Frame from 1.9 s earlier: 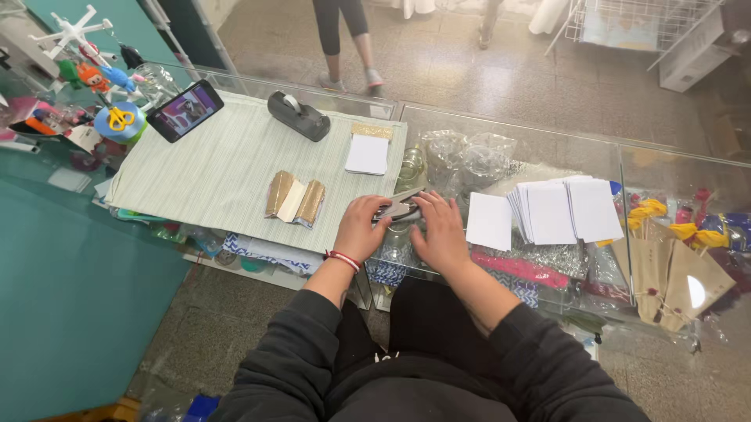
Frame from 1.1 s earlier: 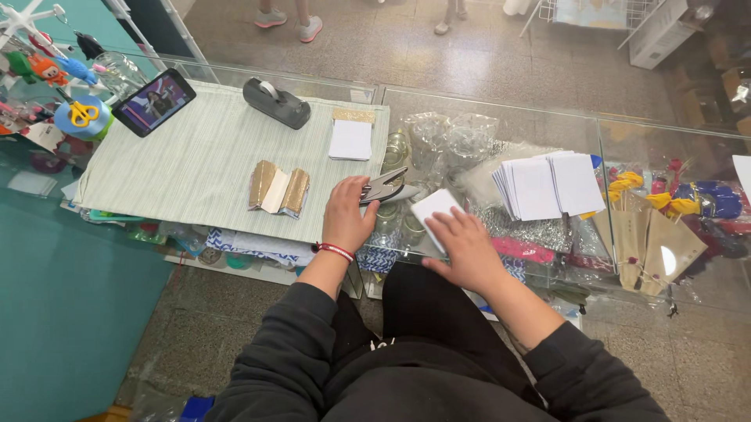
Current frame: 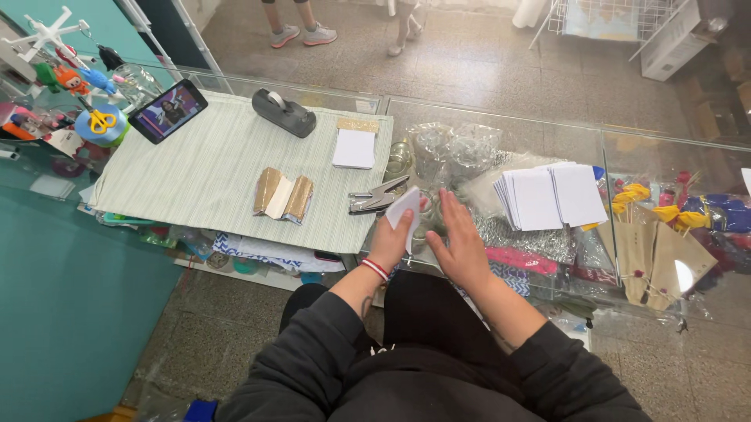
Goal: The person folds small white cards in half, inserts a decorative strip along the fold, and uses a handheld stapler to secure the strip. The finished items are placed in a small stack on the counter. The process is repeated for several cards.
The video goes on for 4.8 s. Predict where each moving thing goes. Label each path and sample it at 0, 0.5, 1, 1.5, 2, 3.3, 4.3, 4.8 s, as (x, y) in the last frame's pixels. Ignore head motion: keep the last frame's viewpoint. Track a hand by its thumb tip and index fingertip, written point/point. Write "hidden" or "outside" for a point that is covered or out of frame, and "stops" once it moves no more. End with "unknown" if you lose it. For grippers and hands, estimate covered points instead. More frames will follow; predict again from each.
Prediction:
small stack of white cards: (404, 216) (422, 215) (424, 212) (417, 208) (419, 213) (421, 214) (416, 210) (377, 207)
thin batch of white cards: (536, 200) (536, 200) (536, 200) (536, 200) (536, 200) (529, 200) (462, 211) (378, 206)
left hand: (414, 210)/(423, 202) (430, 223)/(426, 216) (413, 216)/(417, 207) (407, 211)/(410, 205) (409, 212)/(410, 203) (411, 214)/(412, 206) (406, 210)/(408, 200) (374, 207)/(365, 199)
right hand: (427, 233)/(441, 193) (433, 225)/(435, 211) (434, 220)/(435, 220) (430, 219)/(464, 186) (507, 222)/(524, 195) (522, 209)/(518, 175) (472, 187)/(464, 180) (389, 193)/(398, 162)

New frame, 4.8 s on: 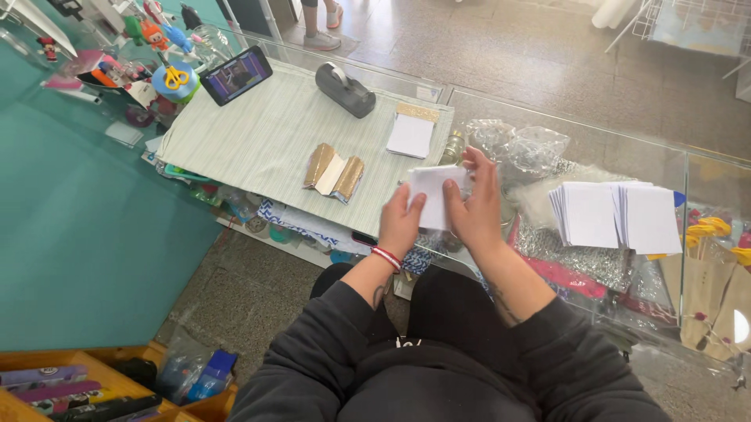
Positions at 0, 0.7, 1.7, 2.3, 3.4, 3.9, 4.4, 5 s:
small stack of white cards: (435, 197) (387, 194) (392, 189) stops
gold glitter strip: hidden hidden hidden hidden hidden hidden (340, 167) (349, 147)
left hand: (430, 196)/(420, 187) (384, 201)/(373, 184) (382, 195)/(379, 183) (381, 196)/(373, 181) (341, 181)/(341, 173) (350, 183)/(341, 181) (355, 176)/(345, 173) (351, 164)/(343, 154)
right hand: (451, 184)/(466, 153) (403, 204)/(398, 188) (406, 199)/(409, 193) (409, 200)/(408, 186) (402, 199)/(407, 199) (403, 199)/(408, 200) (402, 199)/(408, 200) (408, 197)/(411, 190)

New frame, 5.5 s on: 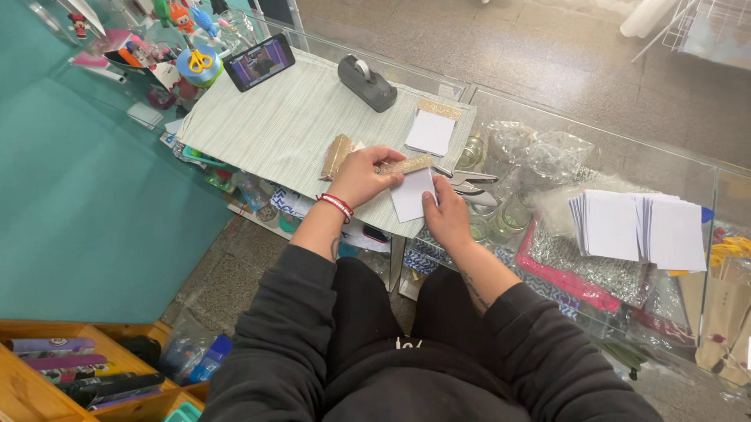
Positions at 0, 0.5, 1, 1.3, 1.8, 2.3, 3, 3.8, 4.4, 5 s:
metal plier stapler: (466, 184) (466, 184) (466, 184) (466, 184) (466, 184) (466, 184) (466, 184) (465, 182) (453, 188) (427, 194)
small stack of white cards: (413, 195) (412, 198) (414, 197) (429, 169) (431, 175) (433, 177) (415, 166) (403, 157) (398, 154) (386, 152)
gold glitter strip: (406, 165) (409, 170) (401, 168) (396, 169) (399, 180) (408, 196) (423, 195) (418, 185) (417, 180) (409, 173)
left hand: (400, 179)/(401, 160) (401, 168)/(405, 167) (401, 175)/(399, 170) (400, 167)/(399, 165) (404, 178)/(403, 171) (412, 189)/(410, 184) (421, 195)/(415, 186) (413, 184)/(411, 182) (409, 181)/(407, 180) (402, 173)/(401, 173)
right hand: (427, 197)/(425, 184) (428, 197)/(424, 184) (428, 197)/(437, 169) (437, 185)/(449, 169) (433, 186)/(434, 195) (439, 183)/(437, 195) (434, 187)/(430, 188) (443, 188)/(448, 174) (440, 200)/(463, 176) (421, 204)/(434, 190)

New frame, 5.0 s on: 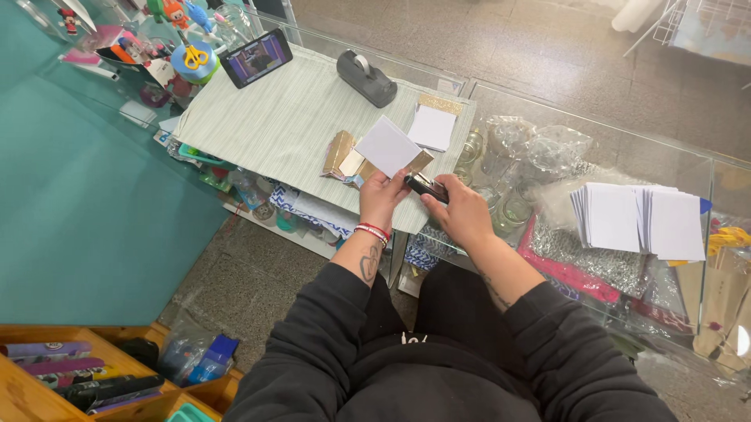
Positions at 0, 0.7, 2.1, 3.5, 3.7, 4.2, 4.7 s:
metal plier stapler: (431, 188) (429, 184) (432, 185) (440, 196) stops
small stack of white cards: (388, 147) (385, 147) (392, 144) (401, 151) (406, 149) (430, 159) (443, 122)
gold glitter strip: (412, 168) (410, 165) (418, 166) (414, 178) (414, 178) (426, 137) (439, 95)
left hand: (405, 168)/(404, 168) (404, 172)/(401, 173) (404, 176)/(402, 173) (417, 181)/(410, 177) (418, 183)/(410, 175) (412, 187)/(410, 183) (410, 184)/(396, 159)
right hand: (425, 199)/(436, 184) (420, 198)/(437, 198) (422, 199)/(439, 198) (430, 214)/(447, 182) (430, 214)/(444, 184) (429, 181)/(404, 171) (456, 125)/(461, 116)

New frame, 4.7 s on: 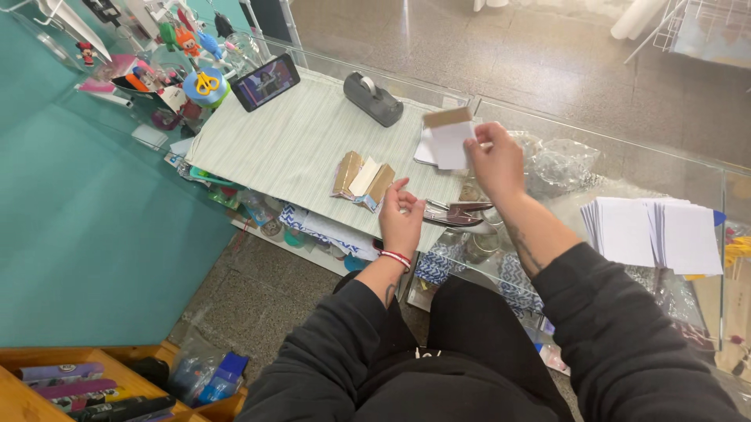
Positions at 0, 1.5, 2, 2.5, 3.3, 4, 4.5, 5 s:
metal plier stapler: (455, 215) (462, 210) (462, 208) (463, 207) (460, 208) (450, 214) (472, 197) (489, 197)
small stack of white cards: (452, 143) (436, 145) stops
small stack of white cards: hidden hidden (634, 233) (631, 232) (567, 210) (416, 189) (422, 192) (424, 201)
left hand: (420, 203)/(405, 179) (444, 227)/(446, 208) (445, 225)/(446, 207) (446, 225)/(446, 207) (451, 220)/(445, 195) (413, 198)/(411, 191) (418, 201)/(416, 196) (418, 206)/(410, 197)
right hand: (464, 145)/(469, 136) (585, 211)/(572, 198) (620, 227)/(613, 204) (616, 228)/(618, 204) (583, 203)/(578, 196) (448, 226)/(449, 197) (471, 210)/(479, 177) (445, 201)/(447, 190)

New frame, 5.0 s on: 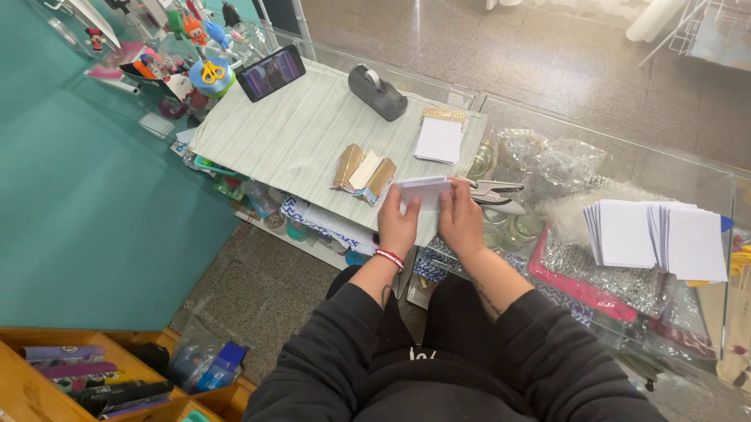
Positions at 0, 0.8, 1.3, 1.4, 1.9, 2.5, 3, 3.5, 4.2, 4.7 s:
gold glitter strip: hidden hidden hidden hidden hidden hidden (379, 171) (383, 149) (418, 173) (415, 177)
left hand: (417, 198)/(410, 189) (414, 198)/(407, 176) (414, 197)/(409, 178) (412, 198)/(408, 185) (410, 201)/(405, 187) (379, 180)/(382, 173) (377, 180)/(371, 178) (372, 157)/(370, 156) (403, 172)/(406, 169) (410, 180)/(410, 172)
right hand: (444, 194)/(447, 183) (437, 197)/(439, 189) (430, 200)/(437, 192) (432, 197)/(438, 190) (430, 197)/(436, 193) (440, 194)/(444, 180) (440, 194)/(442, 182) (442, 195)/(442, 183) stops

